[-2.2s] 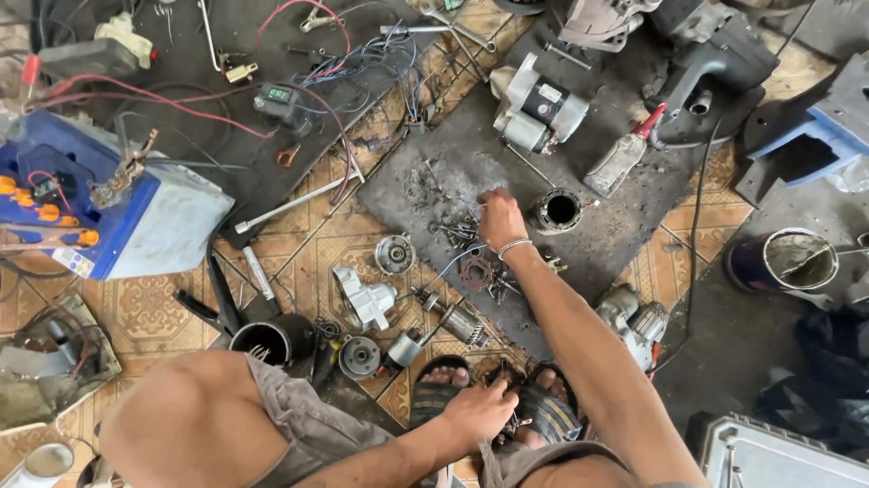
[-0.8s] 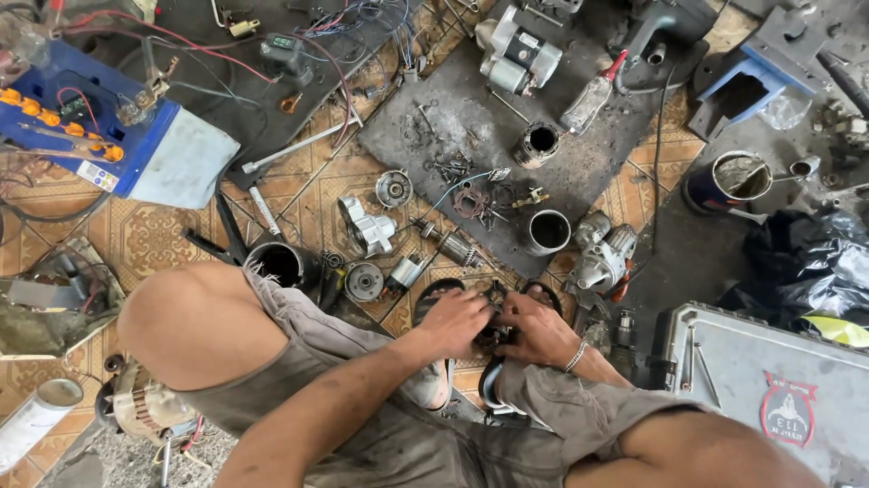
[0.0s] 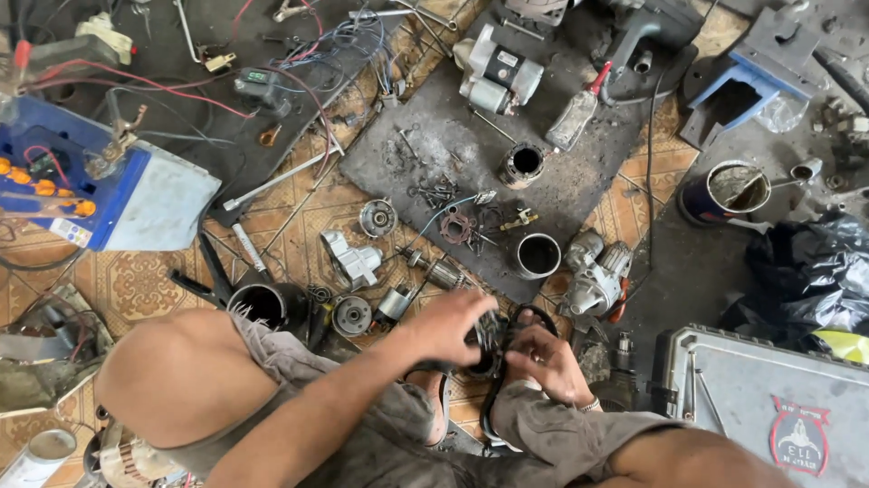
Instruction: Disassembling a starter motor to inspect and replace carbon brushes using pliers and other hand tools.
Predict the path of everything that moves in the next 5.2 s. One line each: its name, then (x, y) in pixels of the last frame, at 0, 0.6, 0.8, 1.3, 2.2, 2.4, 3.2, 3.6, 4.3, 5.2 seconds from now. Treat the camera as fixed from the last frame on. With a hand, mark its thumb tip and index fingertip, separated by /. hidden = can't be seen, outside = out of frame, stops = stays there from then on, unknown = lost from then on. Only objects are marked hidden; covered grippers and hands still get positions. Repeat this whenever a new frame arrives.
starter motor body with armature and solenoid: (595, 274) (595, 274) (595, 274) (601, 294) (572, 221) (548, 229) (542, 238) (537, 240) (540, 236) (533, 238)
black cylindrical field coil housing: (486, 355) (491, 355) (509, 362) (489, 358) (489, 358) (489, 358) (489, 358) (489, 358) (497, 342) (607, 224)
dark carbon brush holder: (486, 329) (484, 235) stops
left hand: (475, 351)/(490, 309) (495, 313)/(505, 263) (512, 393)/(525, 343) (614, 264)/(593, 253) (559, 225)/(550, 192) (528, 233)/(525, 196) (523, 240)/(530, 205) (520, 246)/(528, 209) (475, 361)/(496, 335) (493, 254)/(533, 164)
right hand: (511, 360)/(511, 351) (619, 316)/(627, 322) (610, 271)/(616, 297) (611, 277)/(618, 300) (565, 243)/(599, 215) (544, 262)/(582, 228) (548, 269)/(566, 227) (554, 278)/(558, 231) (552, 304)/(582, 282) (586, 260)/(634, 201)

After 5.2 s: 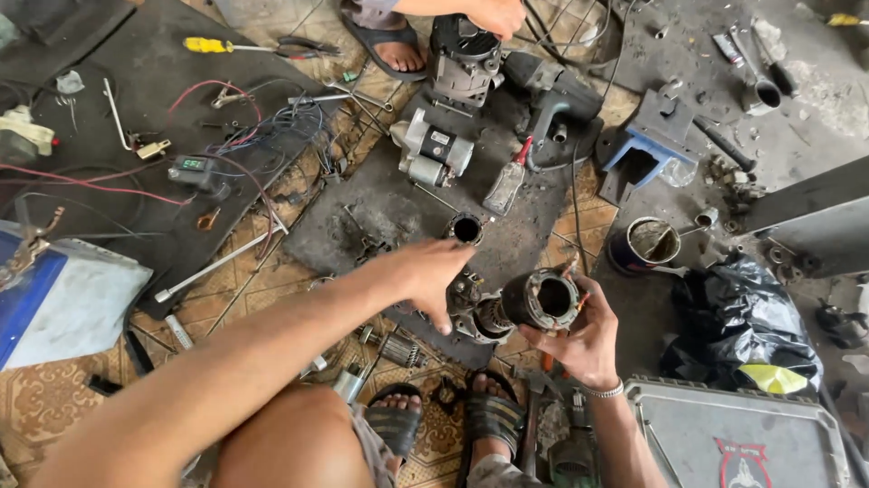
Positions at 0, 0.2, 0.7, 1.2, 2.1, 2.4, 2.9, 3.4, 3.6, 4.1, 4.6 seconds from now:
starter motor body with armature and solenoid: (478, 309) (483, 304) (494, 292) (517, 285) (539, 284) (576, 281) (577, 270) (508, 290) (491, 301) stops
black cylindrical field coil housing: (542, 300) (562, 302) (547, 327) hidden hidden hidden hidden hidden hidden hidden hidden
left hand: (440, 336)/(470, 244) (458, 325)/(481, 252) (488, 289)/(488, 265) (522, 236)/(517, 247) (556, 243)/(541, 248) (607, 216)/(602, 215) (610, 236)/(595, 236) (496, 301)/(496, 263) (480, 316)/(483, 281) (471, 313)/(479, 282) (462, 312)/(481, 281)
right hand: (527, 335)/(562, 277) (547, 329)/(583, 286) (542, 343)/(565, 326) (542, 242)/(543, 277) (597, 247)/(577, 271) (638, 234)/(615, 228) (635, 233)/(612, 228) (520, 289)/(537, 270) (494, 307)/(511, 276) (493, 317)/(494, 282) (501, 321)/(487, 295)

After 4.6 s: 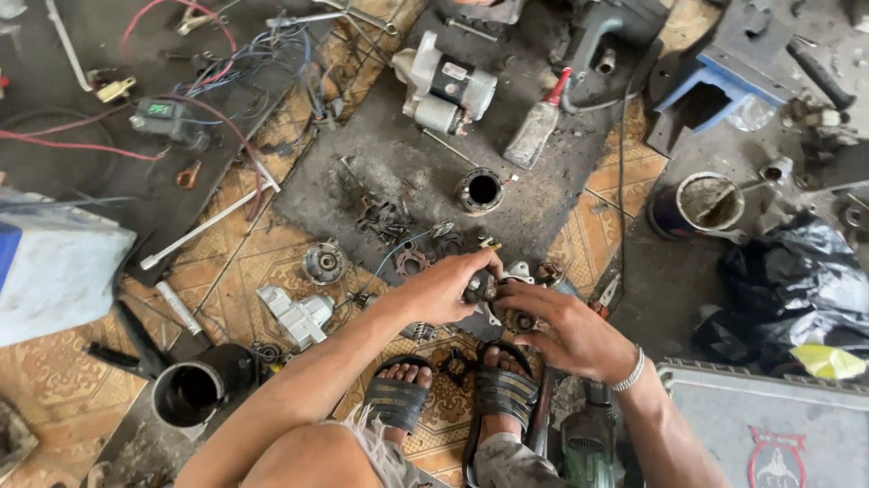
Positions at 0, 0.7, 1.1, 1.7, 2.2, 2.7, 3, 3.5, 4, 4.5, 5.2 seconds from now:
starter motor body with armature and solenoid: (506, 297) (491, 300) (487, 302) (493, 307) (487, 307) (480, 305) (467, 309) (494, 306) (494, 306) (494, 306) (500, 296)
black cylindrical field coil housing: hidden hidden hidden (562, 305) (590, 304) (570, 309) (616, 316) (555, 229) stops
round metal end cap: (324, 262) (324, 262) (324, 262) (324, 262) (324, 262) (324, 262) (324, 262) (319, 258) (526, 284) (525, 308) (522, 298)
left hand: (470, 308)/(495, 273) (465, 296)/(488, 265) (468, 298)/(492, 266) (467, 301)/(489, 266) (467, 305)/(484, 267) (469, 302)/(483, 264) (441, 317)/(458, 246) (331, 280)/(306, 238) (530, 342)/(512, 260) (486, 351)/(499, 245) (485, 314)/(492, 261)
right hand: (515, 335)/(500, 300) (517, 319)/(525, 283) (498, 319)/(523, 283) (558, 309)/(593, 280) (560, 329)/(605, 290) (522, 353)/(580, 288) (587, 343)/(632, 300) (525, 242)/(573, 220) (535, 350)/(565, 266) (530, 348)/(515, 284) (529, 338)/(516, 270)

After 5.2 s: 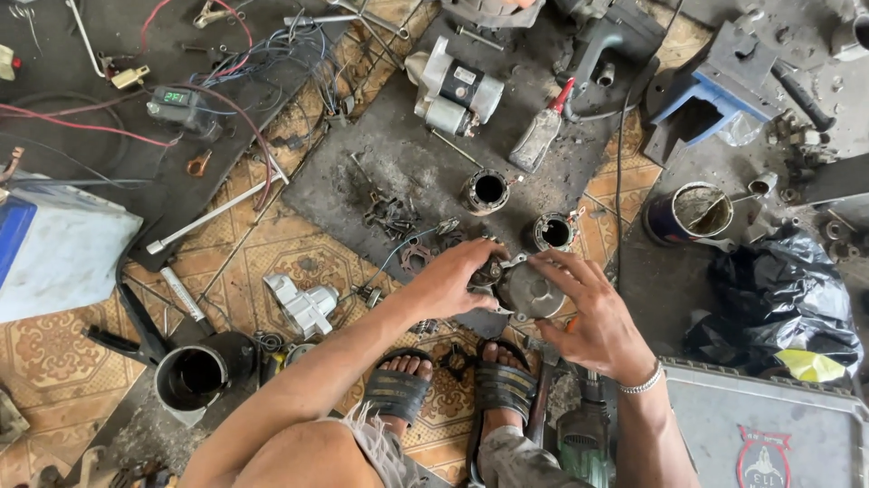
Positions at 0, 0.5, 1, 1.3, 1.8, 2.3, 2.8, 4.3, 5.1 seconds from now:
long through bolt: hidden hidden hidden hidden (669, 421) (669, 421) (686, 420) (502, 286) (516, 328)
long through bolt: (684, 438) (684, 438) (684, 438) (684, 438) (684, 438) (684, 438) (702, 436) (583, 278) (562, 263)
left hand: (495, 304)/(501, 254) (491, 290)/(501, 255) (492, 295)/(501, 258) (489, 299)/(502, 253) (422, 270)/(424, 257) (451, 334)/(441, 331) (467, 335)/(466, 327) (506, 296)/(507, 299) (515, 332)/(515, 332)
right hand: (540, 324)/(528, 259) (538, 323)/(521, 260) (540, 324)/(524, 265) (520, 324)/(526, 261) (550, 300)/(576, 264) (570, 373)/(574, 370) (683, 434)/(707, 427) (593, 279)/(595, 272) (558, 264)/(561, 257)

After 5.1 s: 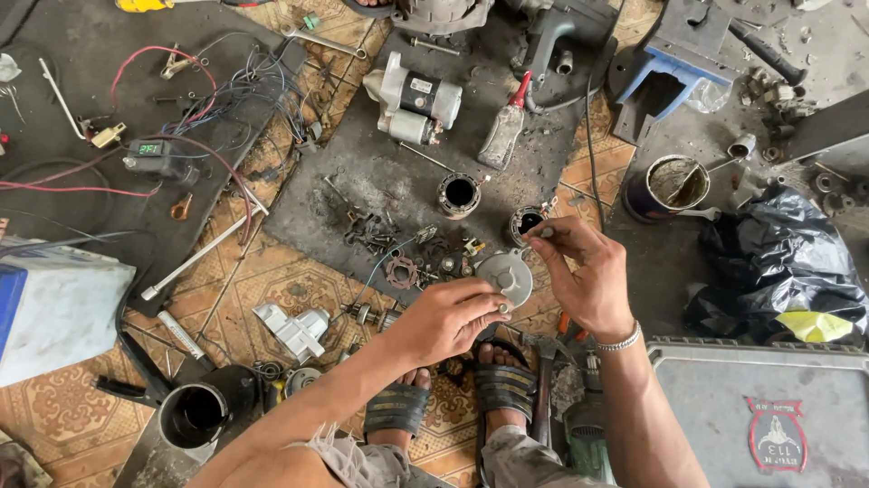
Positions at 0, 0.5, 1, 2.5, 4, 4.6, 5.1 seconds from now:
long through bolt: (539, 237) (529, 240) (528, 243) (522, 254) (526, 249) (518, 247) hidden
left hand: (502, 310)/(503, 310) (492, 310)/(497, 300) (488, 307)/(497, 303) (519, 291)/(523, 250) (532, 252)/(542, 243) (517, 250)/(526, 236) (509, 256)/(523, 233)
right hand: (533, 238)/(535, 231) (526, 243)/(530, 236) (520, 244)/(526, 241) (522, 261)/(523, 254) (515, 261)/(511, 259) (511, 267)/(504, 253) (551, 297)/(549, 291)

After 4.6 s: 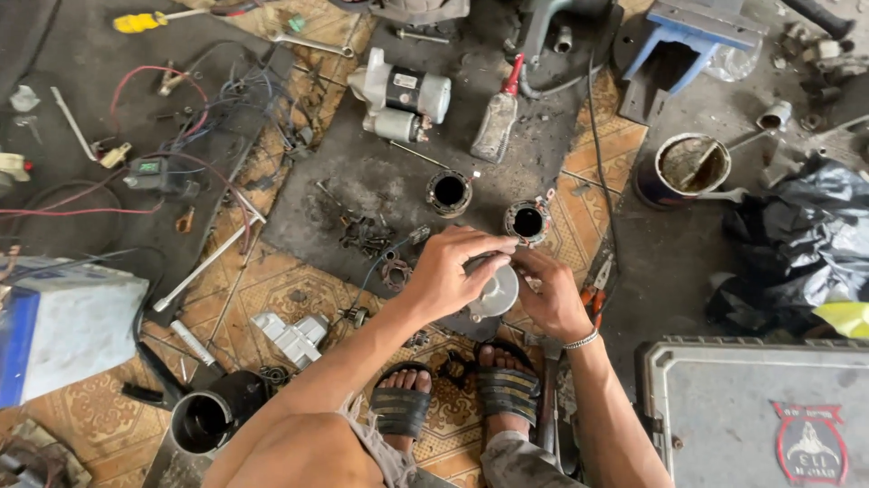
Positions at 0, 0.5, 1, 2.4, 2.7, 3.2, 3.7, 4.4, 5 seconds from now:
starter motor body with armature and solenoid: (479, 286) (475, 286) (474, 282) (465, 275) (469, 278) (475, 276) stops
left hand: (508, 258)/(517, 243) (500, 264)/(513, 239) (482, 323)/(471, 315) (467, 316)/(469, 314) (471, 323)/(456, 310) (472, 319)/(455, 304) (468, 321)/(460, 310) (473, 325)/(474, 315) (475, 324)/(469, 311)
right hand: (508, 272)/(501, 258) (549, 306)/(548, 298) (505, 244)/(514, 249) (487, 258)/(522, 247) (488, 256)/(528, 253) (495, 244)/(531, 257) (495, 252)/(521, 250) (496, 249)/(527, 254) (496, 257)/(523, 253)

